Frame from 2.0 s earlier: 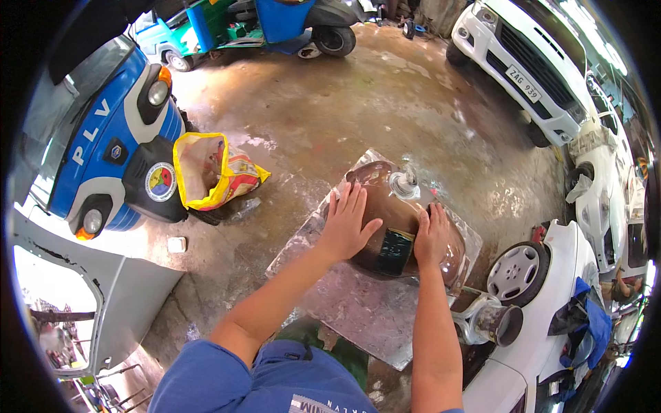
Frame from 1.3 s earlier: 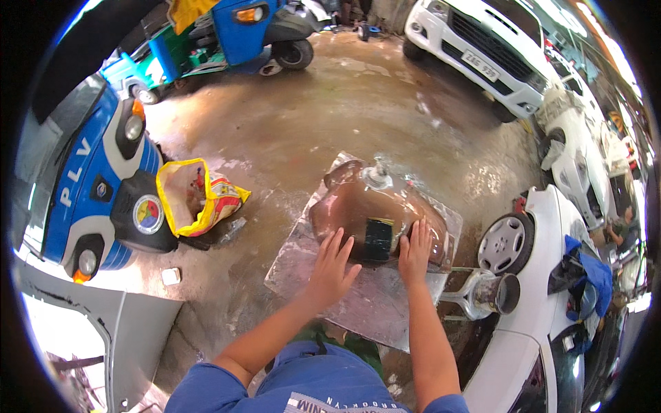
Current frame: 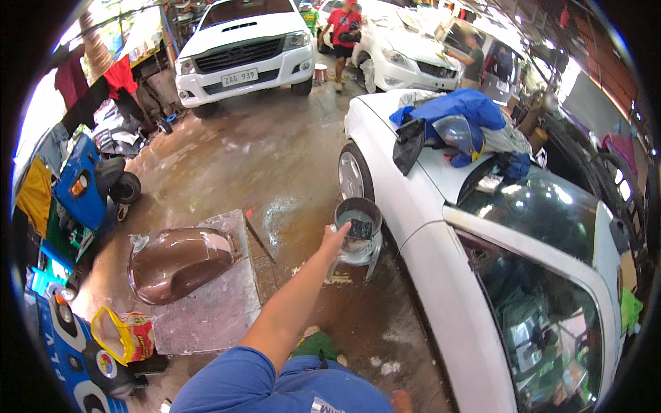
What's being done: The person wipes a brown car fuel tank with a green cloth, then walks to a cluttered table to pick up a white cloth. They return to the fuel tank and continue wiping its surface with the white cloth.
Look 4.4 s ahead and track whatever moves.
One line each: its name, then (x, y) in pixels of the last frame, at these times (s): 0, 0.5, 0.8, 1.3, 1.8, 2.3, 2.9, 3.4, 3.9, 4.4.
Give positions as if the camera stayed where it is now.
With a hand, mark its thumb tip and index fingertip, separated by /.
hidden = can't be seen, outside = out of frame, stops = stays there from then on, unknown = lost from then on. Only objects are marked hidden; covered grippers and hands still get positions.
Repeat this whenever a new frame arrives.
crumpled whitish plastic wad: (137, 242) (137, 242) (138, 248) (133, 247) (134, 256) (135, 264) (138, 267) (158, 205) (320, 173) hidden
left hand: (351, 227)/(343, 228) (181, 242)/(167, 238) (146, 250)/(127, 248) (135, 246)/(126, 244) (136, 262)/(125, 244) (136, 268)/(134, 259) (136, 271)/(135, 264) (150, 202)/(153, 203) (307, 188)/(298, 186) (337, 258)/(332, 260)
right hand: (390, 395)/(393, 389) (392, 333)/(394, 333) (388, 281)/(389, 281) (403, 304)/(406, 303) (393, 294)/(398, 295) (398, 320)/(399, 322) (389, 291)/(395, 298) (396, 309)/(398, 309) (387, 302)/(391, 305) (348, 239)/(345, 237)

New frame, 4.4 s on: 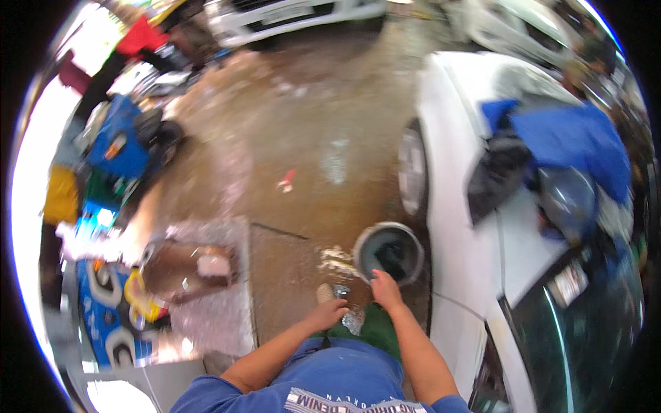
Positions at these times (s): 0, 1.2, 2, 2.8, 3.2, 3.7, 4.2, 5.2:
black sanding pad: (390, 257) hidden (395, 248) (415, 251) (393, 254) hidden hidden hidden
light green cloth: hidden (394, 267) (417, 260) (447, 256) (452, 251) (419, 279) (412, 243) (392, 250)
left hand: (347, 312)/(345, 304) (405, 278)/(401, 255) (395, 251)/(396, 247) (406, 257)/(403, 250) (400, 260)/(396, 263) (416, 234)/(422, 247) (406, 255)/(411, 253) (402, 247)/(403, 247)
right hand: (375, 281)/(375, 273) (406, 268)/(410, 267) (443, 260)/(437, 262) (490, 246)/(482, 244) (566, 232)/(544, 218) (435, 266)/(432, 277) (431, 193)/(430, 195) (396, 254)/(396, 249)

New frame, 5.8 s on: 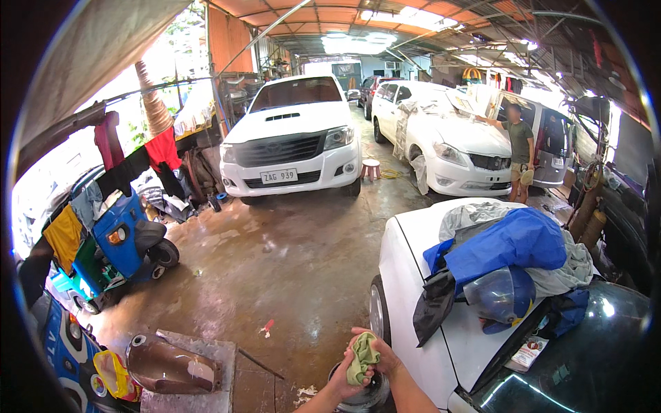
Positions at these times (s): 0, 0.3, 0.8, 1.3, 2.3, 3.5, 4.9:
light green cloth: (362, 357) (361, 372) (366, 363) (372, 350) hidden (359, 376) (369, 378)
left hand: (351, 353)/(368, 357) (367, 368)/(366, 369) (364, 381)/(351, 366) (361, 341)/(388, 351) (364, 376)/(355, 374) (373, 380)/(360, 370) (379, 378)/(377, 369)
right hand: (366, 342)/(353, 329) (352, 352)/(349, 344) (353, 352)/(360, 357) (372, 323)/(359, 313) (360, 354)/(363, 355) (365, 360)/(365, 356) (353, 343)/(353, 340)

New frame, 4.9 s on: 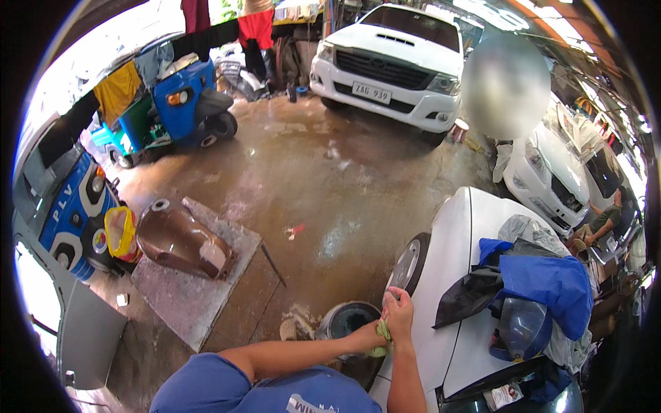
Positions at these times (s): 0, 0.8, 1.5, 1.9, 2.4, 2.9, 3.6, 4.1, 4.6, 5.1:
light green cloth: (381, 337) (386, 338) (375, 325) (384, 334) (388, 342) (366, 335) (268, 373) (159, 383) (114, 377) (77, 318)
left hand: (389, 341)/(391, 330) (390, 325)/(393, 346) (379, 335)/(372, 334) (396, 335)/(394, 347) (401, 349)/(397, 352) (365, 345)/(359, 329) (236, 369)/(243, 370) (164, 389)/(171, 386) (127, 368)/(127, 364) (83, 314)/(81, 308)
right hand: (388, 295)/(389, 291) (416, 318)/(402, 307) (381, 309)/(382, 306) (403, 314)/(397, 303) (404, 308)/(405, 290) (381, 314)/(381, 311) (275, 355)/(278, 354) (145, 393)/(142, 378) (106, 385)/(104, 382) unknown

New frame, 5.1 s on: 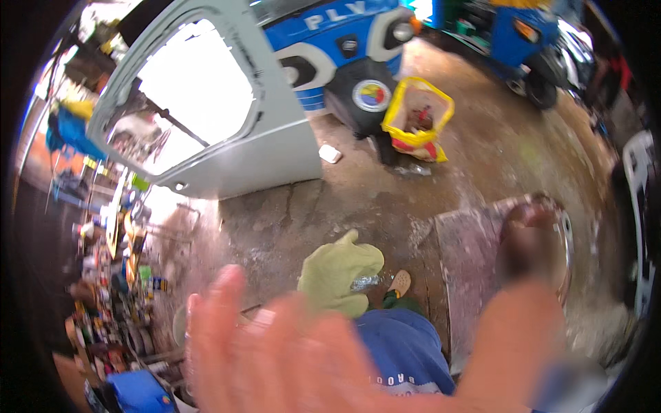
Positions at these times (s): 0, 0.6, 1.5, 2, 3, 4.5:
light green cloth: (339, 276) (363, 134) (500, 133) (566, 228) (562, 233) (572, 227)
left hand: (371, 290)/(365, 265) (387, 137)/(389, 125) (503, 119)/(508, 138) (545, 229)/(562, 239) (550, 219)/(562, 234) (562, 229)/(568, 248)
right hand: (278, 343)/(272, 303) (389, 159)/(393, 149) (524, 145)/(525, 145) (532, 241)/(532, 262) (529, 253)/(523, 272) (525, 263)/(517, 281)

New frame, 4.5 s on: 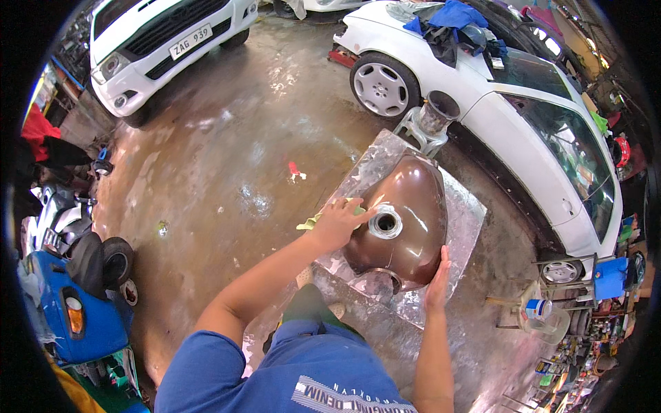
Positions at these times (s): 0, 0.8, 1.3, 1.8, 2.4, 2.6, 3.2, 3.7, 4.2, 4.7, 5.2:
light green cloth: (333, 214) (360, 241) (366, 253) (360, 228) (352, 251) (352, 228) (423, 173) (431, 173) (400, 154) (366, 198) (348, 299)
left hand: (346, 227)/(372, 209) (381, 263)/(398, 239) (383, 282)/(389, 258) (362, 217)/(361, 204) (352, 229)/(355, 224) (359, 241)/(359, 221) (438, 178)/(444, 180) (439, 178)/(446, 181) (409, 151)/(414, 152) (363, 205)/(362, 185) (350, 279)/(356, 277)
right hand: (449, 264)/(443, 248) (448, 264)/(442, 248) (448, 263)/(443, 247) (444, 262)/(446, 251) (447, 267)/(451, 258) (451, 268)/(451, 259) (439, 273)/(445, 268) (437, 268)/(444, 263) (436, 263)/(442, 255) (439, 257)/(444, 251) (437, 260)/(448, 255)

